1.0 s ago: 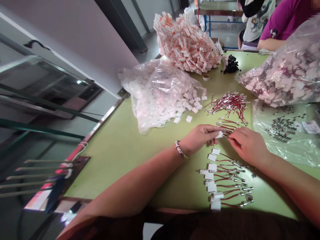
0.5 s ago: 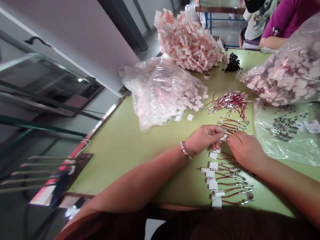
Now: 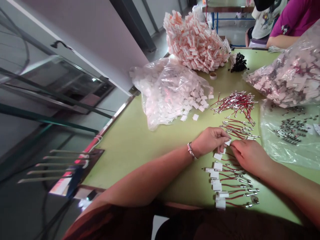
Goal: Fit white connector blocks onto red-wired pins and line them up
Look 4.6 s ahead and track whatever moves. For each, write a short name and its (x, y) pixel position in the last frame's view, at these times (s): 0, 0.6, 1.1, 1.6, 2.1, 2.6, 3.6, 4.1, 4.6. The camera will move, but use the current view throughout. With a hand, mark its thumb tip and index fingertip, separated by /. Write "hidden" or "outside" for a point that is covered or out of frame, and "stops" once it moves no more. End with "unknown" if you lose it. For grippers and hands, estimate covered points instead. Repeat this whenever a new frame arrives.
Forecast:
white connector block: (228, 142) (222, 152) stops
white connector block: (195, 117) (197, 115) (221, 129) (224, 133) (227, 138) (225, 141) (222, 150) stops
white connector block: (184, 118) (184, 118) (184, 118) (184, 118) (184, 118) (184, 118) (220, 127) (223, 131) (225, 134)
red wire with metal pins: (233, 145) (233, 157) stops
red wire with metal pins: hidden (230, 133) (232, 133) (232, 136) (233, 140) (232, 145) (232, 156) stops
red wire with metal pins: hidden hidden hidden hidden hidden hidden (235, 130) (233, 134) (232, 136)
left hand: (230, 139)/(230, 142) (198, 117)/(197, 116) (221, 129)/(223, 127) (225, 132)/(227, 131) (226, 137)/(227, 135) (217, 125)/(214, 123) (220, 129)/(222, 124) (225, 135)/(224, 129) (226, 139)/(227, 133)
right hand: (233, 146)/(235, 152) (234, 135)/(235, 137) (234, 137)/(234, 141) (236, 138)/(234, 141) (234, 142)/(236, 148) (230, 147)/(230, 153) (240, 131)/(240, 132) (237, 134)/(234, 136) (238, 137)/(236, 139)

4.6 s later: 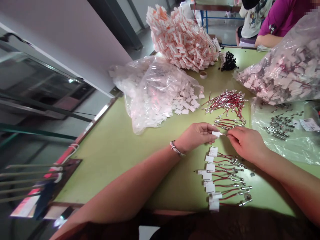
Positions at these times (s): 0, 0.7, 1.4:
white connector block: (217, 134) (218, 142) (213, 146)
red wire with metal pins: (225, 135) (224, 144) (224, 151)
left hand: (218, 139)/(219, 133) (218, 142)/(218, 137) (190, 115)/(193, 111)
right hand: (230, 136)/(228, 139) (224, 143)/(225, 147) (231, 130)/(231, 132)

